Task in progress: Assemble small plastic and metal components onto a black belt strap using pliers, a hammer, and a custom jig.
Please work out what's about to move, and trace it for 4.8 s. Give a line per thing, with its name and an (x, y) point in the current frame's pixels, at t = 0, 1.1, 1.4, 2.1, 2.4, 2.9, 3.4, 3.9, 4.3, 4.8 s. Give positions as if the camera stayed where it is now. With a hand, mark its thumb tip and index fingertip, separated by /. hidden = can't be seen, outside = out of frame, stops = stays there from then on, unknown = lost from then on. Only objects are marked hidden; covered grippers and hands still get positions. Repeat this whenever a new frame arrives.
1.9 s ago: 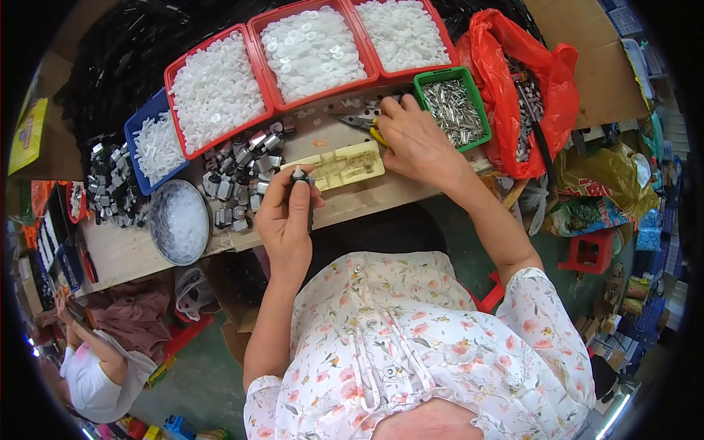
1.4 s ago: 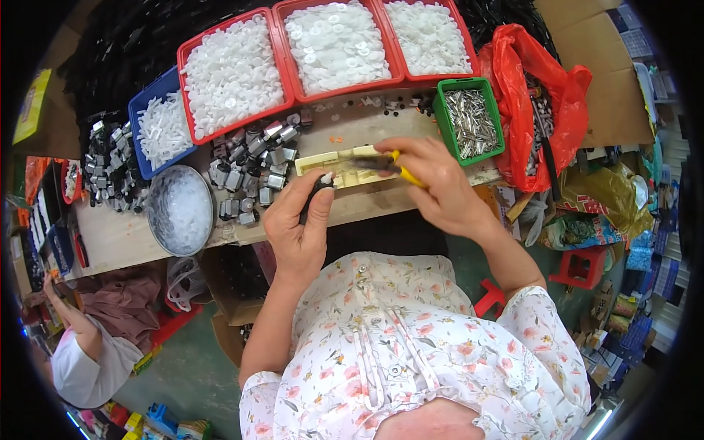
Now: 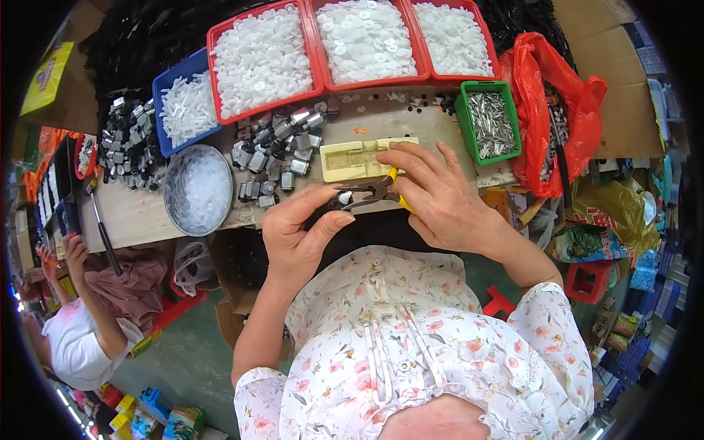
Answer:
yellow-handled pliers: (385, 189) (402, 137) (409, 120) (401, 119) (406, 113) stops
assembled black gearbox: (336, 202) (276, 275) hidden hidden hidden hidden hidden hidden hidden hidden
long black plastic housing: hidden hidden hidden hidden (355, 77) (382, 154) (375, 153) (374, 153) (367, 155) (367, 155)
left hand: (352, 218)/(342, 190) (285, 275)/(277, 261) (237, 191)/(237, 177) (200, 22)/(203, 13) (299, 109)/(310, 88) (373, 182)/(377, 158) (362, 186)/(369, 161) (365, 185)/(369, 162) (305, 147)/(302, 130) (324, 150)/(320, 129)
right hand: (420, 207)/(399, 191) (419, 155)/(415, 141) (433, 135)/(424, 121) (434, 148)/(420, 123) (412, 145)/(403, 113) (413, 172)/(402, 157) (404, 175)/(394, 158) (397, 169)/(392, 159) (336, 133)/(322, 118) (346, 135)/(340, 108)

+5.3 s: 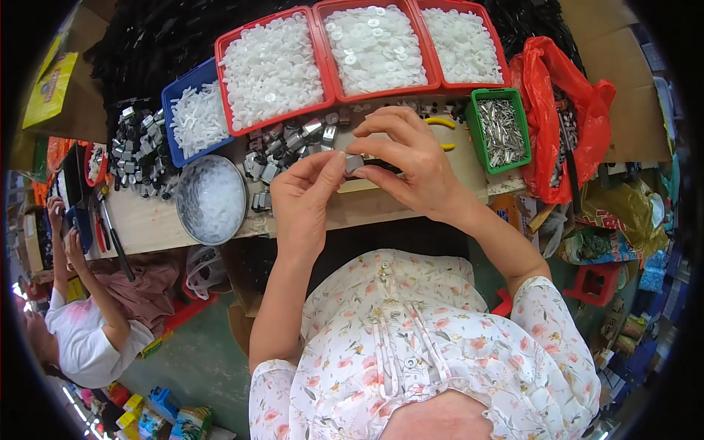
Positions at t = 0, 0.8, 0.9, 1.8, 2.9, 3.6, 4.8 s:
small white plastic gear: hidden hidden hidden hidden (347, 140) (388, 156) (383, 175)
thin metal axle pin: hidden hidden hidden hidden hidden (398, 153) (385, 175)
left hand: (334, 159)/(339, 152) (352, 187)/(349, 170) (352, 187)/(349, 170) (292, 53)/(295, 42) (338, 144)/(335, 139) (371, 160)/(381, 152) (380, 186)/(375, 171)
right hand: (365, 174)/(360, 148) (360, 179)/(357, 165) (359, 179)/(358, 166) (503, 123)/(504, 117) (501, 117)/(506, 114) (403, 153)/(403, 147) (394, 177)/(395, 166)

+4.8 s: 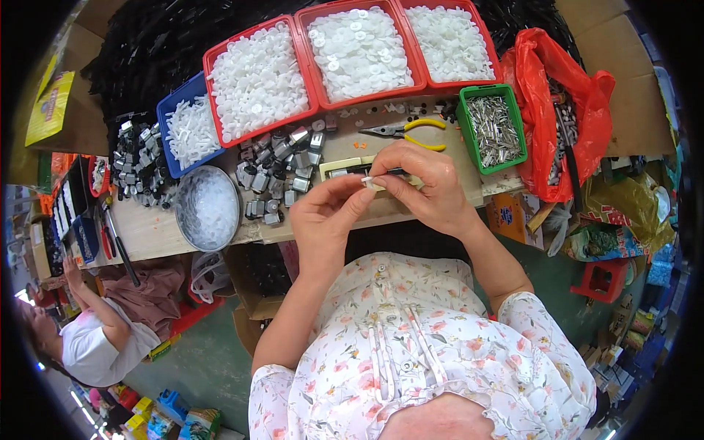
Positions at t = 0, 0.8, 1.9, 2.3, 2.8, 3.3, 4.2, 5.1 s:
small white plastic gear: (367, 180) (354, 174) (355, 174) (355, 174) (355, 174) (355, 174) hidden hidden
flat white plastic gear: hidden hidden hidden hidden hidden (375, 114) (374, 143) (359, 162)
thin metal axle pin: hidden hidden hidden hidden hidden (412, 123) (378, 144) (360, 165)
left hand: (366, 191)/(362, 176) (358, 204)/(354, 183) (361, 198)/(358, 180) (366, 118)/(362, 108) (370, 68)/(367, 61) (367, 108)/(372, 107) (368, 140)/(375, 136) (363, 175)/(353, 148)
right hand: (380, 181)/(379, 171) (372, 170)/(368, 163) (455, 134)/(454, 125) (500, 123)/(501, 118) (500, 121)/(501, 114) (421, 130)/(419, 119) (390, 152)/(382, 138) (374, 162)/(371, 158)

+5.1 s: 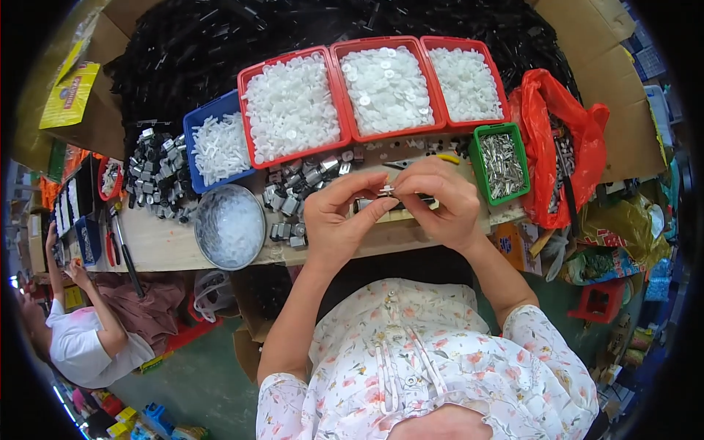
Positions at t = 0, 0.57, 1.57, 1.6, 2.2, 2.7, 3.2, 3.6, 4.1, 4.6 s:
left hand: (389, 203)/(382, 178) (379, 219)/(377, 202) (379, 230)/(384, 213) (379, 230)/(384, 212) (375, 234)/(381, 212) (380, 226)/(386, 210) (422, 163)/(433, 150) (464, 97)/(466, 96) (466, 94)/(463, 93) (436, 144)/(432, 143)
right hand: (400, 191)/(401, 188) (404, 204)/(402, 192) (404, 205)/(398, 195) (403, 205)/(398, 195) (401, 210)/(395, 199) (408, 208)/(399, 197) (500, 161)/(502, 155) (502, 161)/(503, 154) (513, 162)/(511, 152) (463, 155)/(468, 145)

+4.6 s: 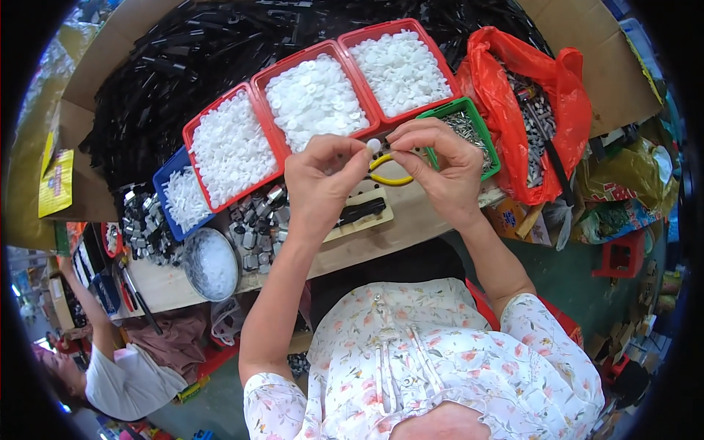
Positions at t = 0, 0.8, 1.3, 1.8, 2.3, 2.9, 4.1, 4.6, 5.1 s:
small white plastic gear: (373, 145) (345, 174) (341, 177) (332, 183) (337, 203) (346, 216) (346, 210) hidden hidden
thin metal axle pin: (386, 148) (347, 179) (347, 180) (338, 189) (338, 208) hidden hidden hidden hidden
left hand: (367, 153)/(365, 151) (337, 188)/(332, 184) (336, 192)/(331, 185) (330, 201)/(323, 192) (342, 223)/(325, 200) (349, 235)/(334, 210) (342, 244)/(347, 220) (360, 239)/(355, 216) (371, 229)/(368, 215)
right hand: (396, 157)/(396, 146) (358, 184)/(353, 178) (360, 187)/(356, 182) (350, 193)/(346, 178) (347, 209)/(343, 200) (360, 222)/(354, 213) (358, 213)/(354, 206) (380, 214)/(360, 206) (394, 197)/(369, 188)

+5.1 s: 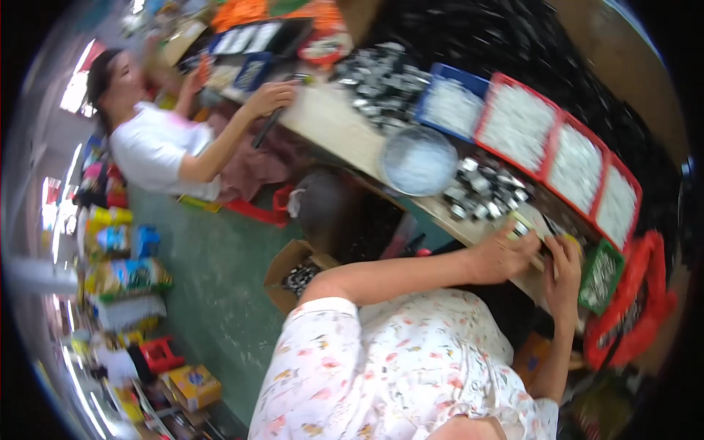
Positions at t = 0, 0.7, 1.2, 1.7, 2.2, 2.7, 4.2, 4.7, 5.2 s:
thin white plastic rod: hidden hidden hidden hidden hidden (454, 105) (409, 142) (466, 160) (526, 208)
gray plastic sleeve: hidden hidden hidden (627, 300) (629, 303) (627, 306) (632, 289) (578, 235) (543, 223)
left hand: (514, 261)/(523, 252) (506, 252)/(517, 241) (489, 218)/(499, 204) (436, 98)/(439, 90) (452, 103)/(460, 97) (451, 106)/(458, 100) (402, 139)/(409, 135) (453, 158)/(456, 148) (514, 205)/(519, 195)
right hand: (553, 258)/(550, 238) (629, 307)/(633, 301) (631, 300)/(632, 297) (639, 291)/(639, 288) (640, 296)/(639, 294) (638, 299)/(636, 298) (643, 282)/(643, 279) (592, 241)/(593, 233) (551, 234)/(555, 224)

